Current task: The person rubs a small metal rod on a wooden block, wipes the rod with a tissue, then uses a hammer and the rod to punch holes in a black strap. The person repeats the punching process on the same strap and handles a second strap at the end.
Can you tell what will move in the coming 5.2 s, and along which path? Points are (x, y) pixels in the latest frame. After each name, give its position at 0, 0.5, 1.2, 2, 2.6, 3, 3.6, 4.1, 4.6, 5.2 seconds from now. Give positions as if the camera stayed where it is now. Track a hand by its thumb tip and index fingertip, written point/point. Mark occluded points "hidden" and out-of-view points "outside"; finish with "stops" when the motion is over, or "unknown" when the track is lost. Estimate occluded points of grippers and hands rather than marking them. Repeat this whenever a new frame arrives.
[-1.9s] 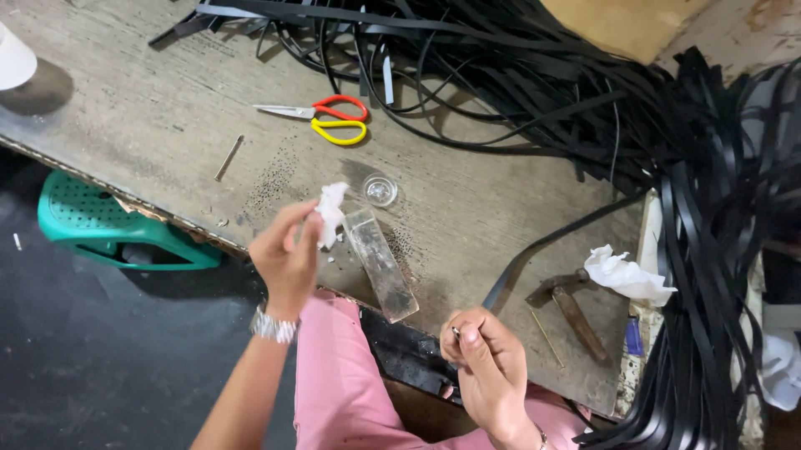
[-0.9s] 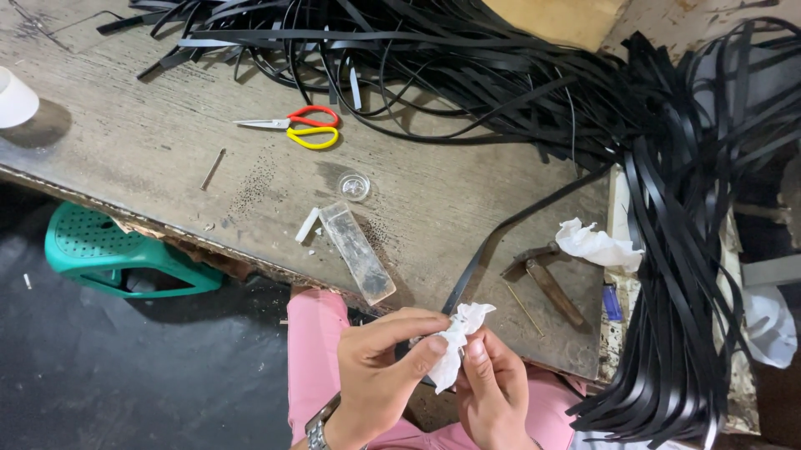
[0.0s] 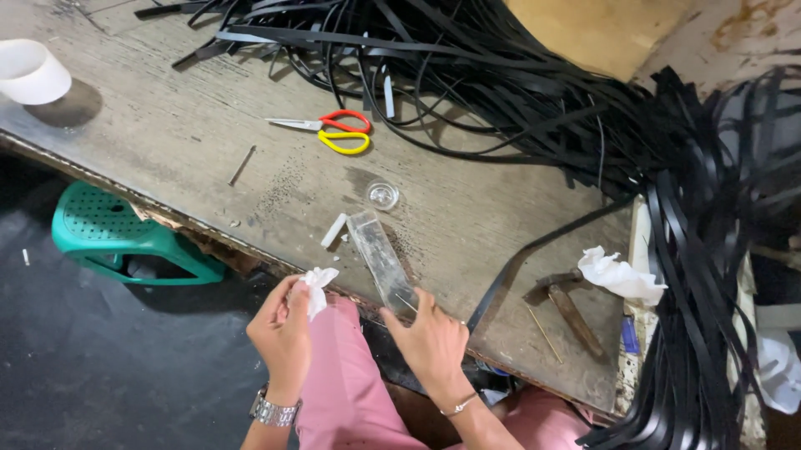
crumpled white tissue: (315, 288) (350, 315) (342, 306) (300, 212) stops
small silver metal rod: (408, 304) (409, 320) (366, 307) (436, 292) hidden hidden (441, 273) stops
pale wooden block: (382, 262) (381, 276) (353, 247) (362, 230) stops
long black strap: (523, 251) (523, 251) (523, 251) (523, 251) (523, 251) (521, 255) (550, 265) (486, 254) (530, 208) hidden
left hand: (302, 289)/(309, 282) (337, 312)/(338, 300) (330, 305)/(330, 295) (308, 224)/(314, 211) (464, 382)/(479, 368) (426, 366)/(452, 347) (474, 301)/(452, 319) (556, 285)/(570, 298) outside (596, 230)/(594, 241)
right hand: (382, 311)/(421, 291) (390, 324)/(408, 341) (344, 302)/(374, 322) (436, 300)/(427, 297) (476, 393)/(490, 336) (500, 381)/(496, 348) (468, 344)/(484, 363) (479, 413)/(457, 425) outside (719, 352)/(729, 344)

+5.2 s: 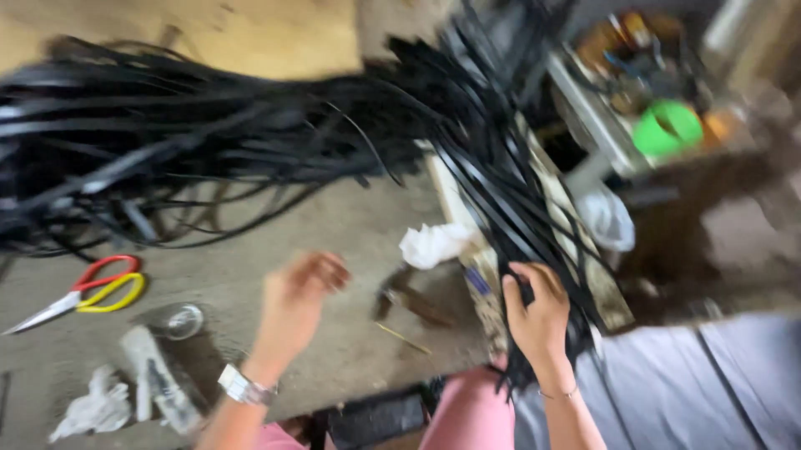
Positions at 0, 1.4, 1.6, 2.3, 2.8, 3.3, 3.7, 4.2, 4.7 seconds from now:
small silver metal rod: (273, 359) (273, 359) (273, 359) (273, 359) (274, 340) (300, 353) stops
long black strap: hidden (470, 313) (381, 285) (325, 286) (324, 282) (321, 283) stops
left hand: (326, 268)/(342, 270) (424, 444)/(422, 427) (372, 436)/(378, 444) (341, 413)/(348, 440) (285, 349)/(273, 360) (295, 353)/(301, 350) (296, 347)/(304, 342) stops
right hand: (509, 275)/(511, 265) (475, 305)/(461, 304) (370, 240)/(370, 245) (327, 402)/(319, 355) (327, 404)/(322, 346) (330, 386)/(321, 352) (319, 401)/(318, 346) stops

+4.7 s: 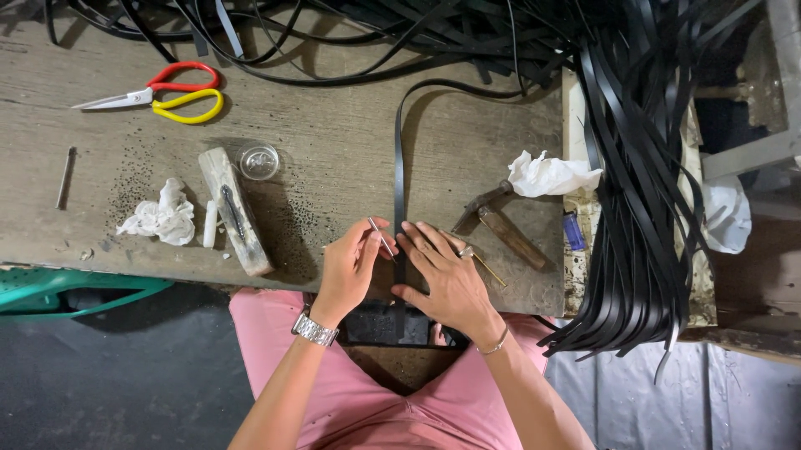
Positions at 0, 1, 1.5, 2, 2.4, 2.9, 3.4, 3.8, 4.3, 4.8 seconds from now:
small silver metal rod: (382, 238) (386, 234) (388, 237) (390, 237) (393, 237) (402, 253) (405, 252) (408, 255) (406, 253) (367, 230)
wooden-handled hammer: (506, 230) (506, 230) (506, 230) (506, 230) (506, 230) (500, 223) (467, 265) (456, 269) (514, 208) (516, 218)
left hand: (375, 232)/(387, 224) (380, 231)/(394, 225) (382, 232)/(398, 227) (383, 233)/(398, 228) (395, 241)/(406, 248) (400, 251)/(404, 259) (400, 254)/(401, 269) (400, 256)/(403, 270) (408, 259)/(406, 262) (365, 224)/(376, 227)
right hand: (389, 291)/(400, 237) (388, 290)/(400, 239) (388, 289)/(400, 240) (387, 290)/(400, 240) (388, 290)/(403, 239) (504, 241)/(519, 231) (461, 296)/(475, 288) (447, 296)/(463, 284) (514, 230)/(528, 215) (394, 291)/(399, 249)

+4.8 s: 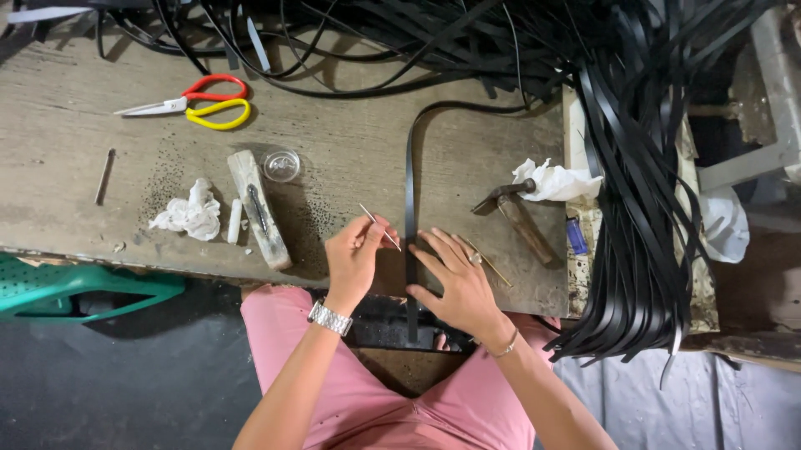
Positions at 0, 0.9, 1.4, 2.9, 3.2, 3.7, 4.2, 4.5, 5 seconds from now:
small silver metal rod: (380, 228) (403, 236) (408, 240) (419, 251) (417, 252) (405, 232) (402, 232) (404, 235) (412, 246)
wooden-handled hammer: (519, 221) (519, 221) (519, 221) (473, 261) (515, 222) (526, 221) stops
long black strap: (411, 195) (409, 202) (409, 202) (409, 202) (409, 202) (408, 201) (408, 214) stops
left hand: (379, 222)/(389, 226) (409, 240)/(414, 243) (417, 246)/(419, 250) (413, 259)/(418, 255) (414, 257)/(420, 257) (408, 243)/(414, 249) (406, 235)/(412, 243) (408, 239)/(415, 246) (412, 252)/(418, 253)
right hand: (405, 287)/(411, 247) (401, 296)/(416, 251) (401, 296)/(418, 254) (479, 282)/(475, 278) (515, 237)/(526, 217) (405, 282)/(414, 242) (404, 292)/(416, 252) (405, 293)/(415, 252) (494, 239)/(517, 216)

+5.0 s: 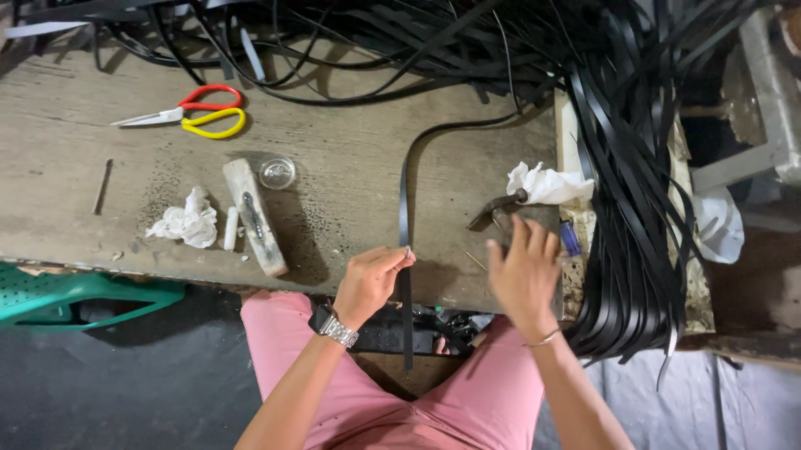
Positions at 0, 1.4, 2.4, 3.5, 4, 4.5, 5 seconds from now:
small silver metal rod: (409, 252) (413, 256) (394, 238) (408, 251) (410, 253) (410, 251) (404, 245)
wooden-handled hammer: (504, 220) (495, 217) (504, 224) (507, 216) (476, 247) (498, 222) (508, 220)
left hand: (409, 258)/(415, 259) (408, 264)/(412, 262) (398, 237)/(404, 249) (404, 254)/(410, 253) stops
right hand: (491, 244)/(514, 221) (488, 237)/(502, 218) (402, 297)/(408, 255) (500, 229)/(518, 227) (479, 273)/(486, 275) (491, 238)/(511, 227) (400, 279)/(409, 246)

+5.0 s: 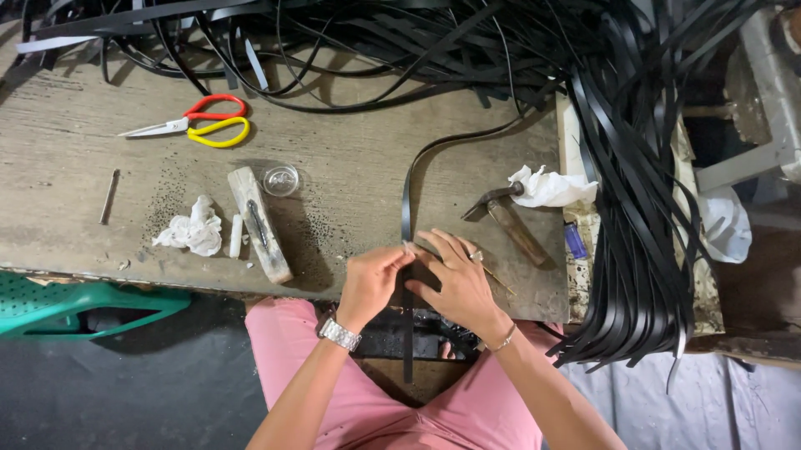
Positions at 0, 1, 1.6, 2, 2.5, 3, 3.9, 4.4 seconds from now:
wooden-handled hammer: (511, 225) (511, 225) (502, 223) (463, 252) (485, 235) (516, 229) stops
left hand: (407, 259)/(414, 259) (404, 247)/(410, 253) (403, 255)/(412, 255) (406, 259)/(414, 258) (404, 259)/(416, 258) (409, 257)/(418, 258) (401, 241)/(407, 250) (401, 250)/(409, 256)
right hand: (404, 284)/(413, 250) (405, 295)/(413, 259) (494, 238)/(507, 252) (468, 274)/(479, 273) (483, 258)/(495, 254) (430, 263)/(432, 236) (401, 292)/(411, 254) (403, 292)/(415, 257)

